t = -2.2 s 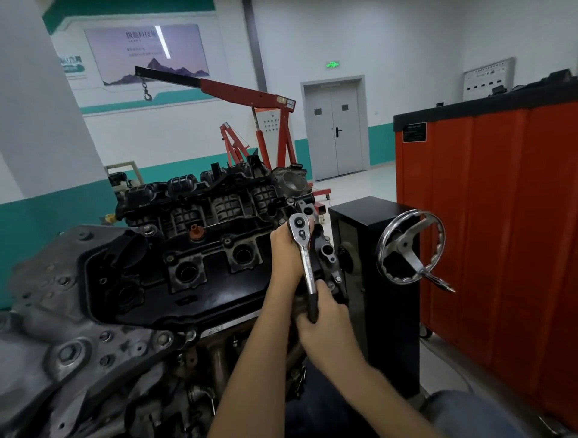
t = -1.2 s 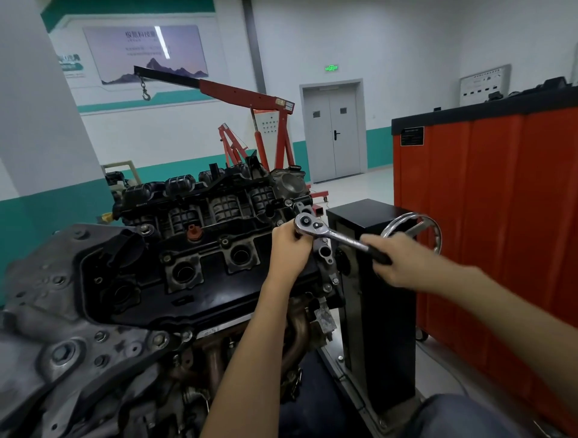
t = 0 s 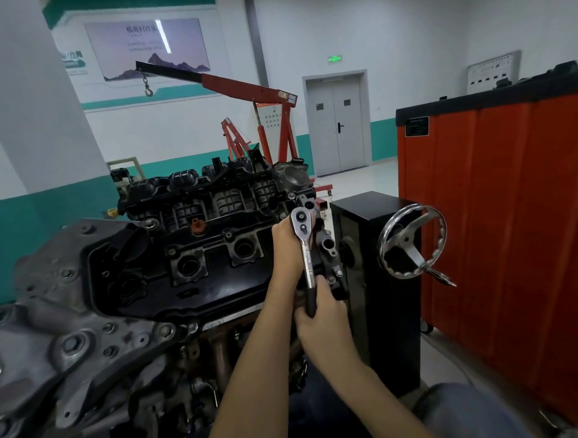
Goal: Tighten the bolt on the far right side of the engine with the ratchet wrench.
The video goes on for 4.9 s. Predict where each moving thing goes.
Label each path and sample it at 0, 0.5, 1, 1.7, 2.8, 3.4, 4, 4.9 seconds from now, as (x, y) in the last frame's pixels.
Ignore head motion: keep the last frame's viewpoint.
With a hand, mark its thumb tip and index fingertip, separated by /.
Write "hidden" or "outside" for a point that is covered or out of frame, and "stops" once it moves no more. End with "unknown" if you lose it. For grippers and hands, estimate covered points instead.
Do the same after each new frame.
chrome ratchet wrench with black grip: (308, 263) (342, 246) (348, 234) (341, 247) (348, 223) (345, 242) (319, 262) (320, 259)
left hand: (309, 217)/(300, 231) (304, 226)/(305, 237) (305, 224)/(308, 233) (308, 223)/(309, 237) (305, 221)/(306, 236) (308, 223)/(312, 234) stops
right hand: (296, 306)/(297, 285) (358, 278)/(356, 268) (372, 257)/(364, 245) (357, 280)/(348, 266) (372, 232)/(368, 225) (365, 272)/(358, 259) (319, 302)/(317, 282) (325, 302)/(324, 288)

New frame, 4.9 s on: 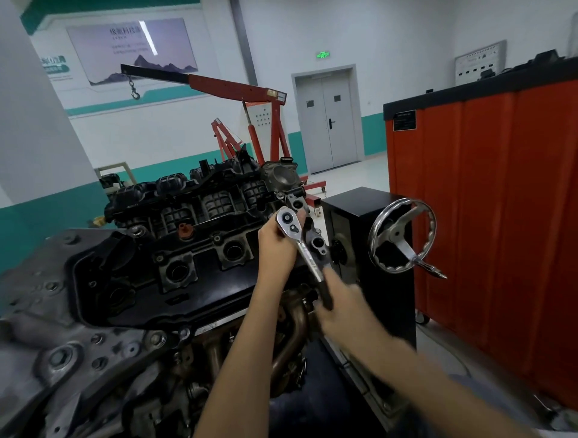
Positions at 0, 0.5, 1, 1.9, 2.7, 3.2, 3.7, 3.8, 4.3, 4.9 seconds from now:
chrome ratchet wrench with black grip: (309, 258) (319, 247) (333, 222) (328, 221) (324, 215) (308, 256) (318, 251) (302, 262) (328, 217) (330, 239)
left hand: (306, 211)/(301, 231) (299, 210)/(303, 224) (299, 218)/(310, 220) (293, 220)/(304, 223) (291, 217)/(300, 227) (301, 213)/(300, 229) (297, 221)/(304, 230) (298, 217)/(302, 230) (293, 218)/(299, 227) (301, 218)/(308, 226)
right hand: (316, 301)/(314, 287) (338, 281)/(336, 267) (363, 229)/(354, 221) (358, 227)/(350, 215) (347, 226)/(353, 227) (308, 298)/(315, 297) (327, 293)/(334, 293) (295, 310)/(302, 312) (356, 225)/(356, 223) (351, 269)/(344, 265)

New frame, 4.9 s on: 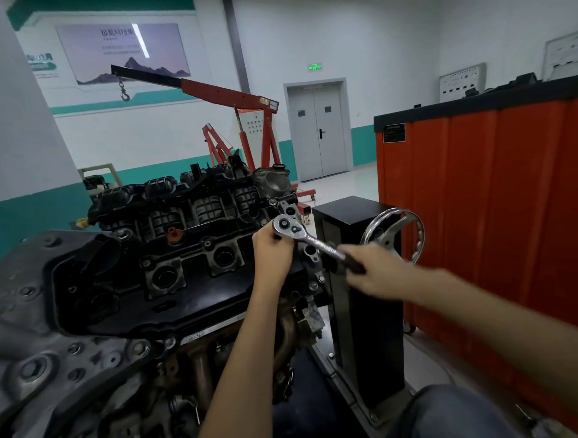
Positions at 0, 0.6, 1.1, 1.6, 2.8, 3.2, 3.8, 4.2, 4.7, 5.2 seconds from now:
chrome ratchet wrench with black grip: (323, 247) (294, 270) (320, 244) (327, 239) (299, 267) (327, 233) (302, 267) (321, 243) (327, 238) (289, 270)
left hand: (294, 225)/(302, 233) (292, 225)/(301, 232) (287, 227)/(295, 232) (292, 228)/(301, 234) (290, 226)/(285, 238) (287, 229)/(300, 233) (291, 228)/(286, 239) (286, 230)/(293, 237) (288, 230)/(300, 232) (291, 223)/(283, 237)
right hand: (343, 277)/(336, 274) (289, 319)/(286, 313) (343, 270)/(342, 265) (351, 264)/(343, 259) (300, 314)/(299, 305) (355, 248)/(344, 243) (306, 313)/(296, 298) (346, 268)/(341, 263) (352, 263)/(341, 255) (278, 318)/(273, 309)

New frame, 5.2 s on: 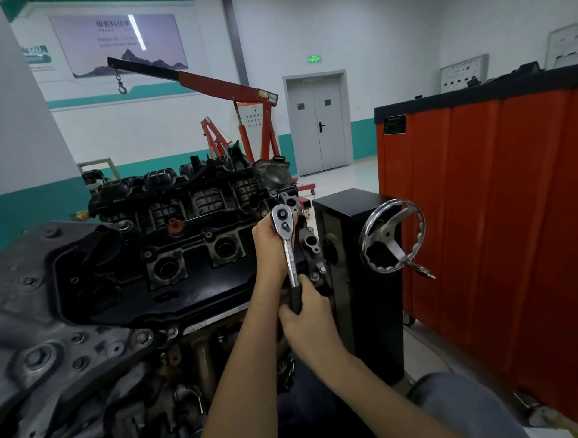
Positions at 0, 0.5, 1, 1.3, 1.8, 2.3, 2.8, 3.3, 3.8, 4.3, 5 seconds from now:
chrome ratchet wrench with black grip: (290, 260) (324, 232) (320, 243) (320, 246) (320, 238) (318, 254) (317, 235) (325, 229) (296, 258) (320, 226) (323, 218)
left hand: (291, 213)/(284, 227) (288, 221)/(299, 222) (291, 218)/(298, 227) (292, 219)/(293, 231) (299, 210)/(285, 231) (309, 205)/(302, 223) (289, 206)/(280, 222) (294, 215)/(289, 225) (293, 209)/(284, 219) (290, 210)/(302, 222) (290, 215)/(302, 226)
right hand: (279, 307)/(274, 298) (348, 254)/(344, 247) (343, 270)/(333, 260) (343, 271)/(340, 262) (348, 260)/(345, 260) (306, 302)/(321, 303) (334, 259)/(345, 263) (344, 249)/(351, 251) (290, 307)/(294, 309) (344, 243)/(346, 242) (348, 226)/(348, 221)

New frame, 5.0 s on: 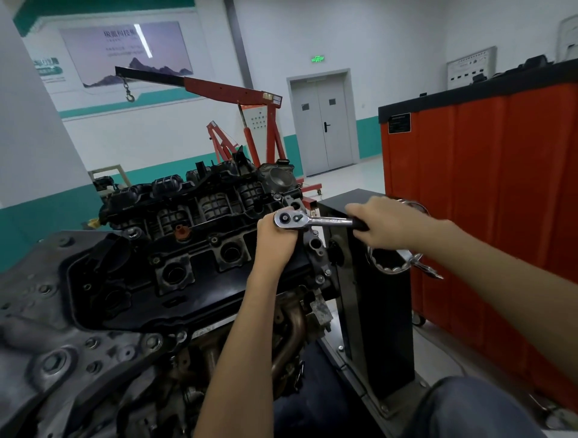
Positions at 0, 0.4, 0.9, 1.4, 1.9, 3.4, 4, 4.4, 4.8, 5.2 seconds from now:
chrome ratchet wrench with black grip: (326, 221) (299, 264) (315, 243) (327, 232) (295, 263) (308, 261) (320, 224) (300, 260) (321, 230) (303, 260)
left hand: (293, 219)/(305, 230) (297, 212)/(286, 225) (290, 213)/(287, 226) (295, 224)/(303, 234) (297, 214)/(289, 227) (298, 222)/(304, 232) (285, 219)/(290, 226) stops
right hand: (352, 228)/(352, 223) (299, 306)/(302, 306) (334, 272)/(339, 271) (352, 252)/(349, 249) (286, 311)/(289, 310) (309, 306)/(309, 301) (350, 235)/(346, 231) (300, 304)/(298, 301) (348, 251)/(347, 249) (305, 304)/(304, 300)

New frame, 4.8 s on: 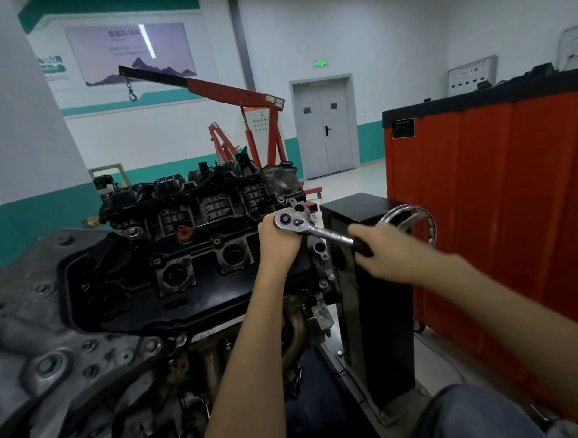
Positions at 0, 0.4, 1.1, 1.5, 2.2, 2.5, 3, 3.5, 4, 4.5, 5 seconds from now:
chrome ratchet wrench with black grip: (327, 234) (308, 264) (298, 264) (330, 229) (337, 227) (323, 261) (337, 231) (289, 266) (330, 240) (325, 254) (300, 268)
left hand: (294, 219)/(291, 230) (301, 217)/(292, 230) (301, 215)/(287, 227) (300, 218)/(306, 231) (302, 226)/(310, 237) (303, 216)/(303, 232) (303, 221)/(316, 231) (296, 208)/(289, 227) (303, 212)/(306, 234) (308, 217)/(302, 238) (299, 216)/(294, 227)
right hand: (354, 255)/(353, 253) (310, 309)/(308, 305) (299, 309)/(299, 306) (359, 239)/(353, 234) (363, 241)/(356, 236) (331, 304)/(330, 299) (364, 248)/(359, 244) (281, 312)/(283, 306) (354, 265)/(352, 260) (340, 292)/(333, 285) (286, 316)/(288, 317)

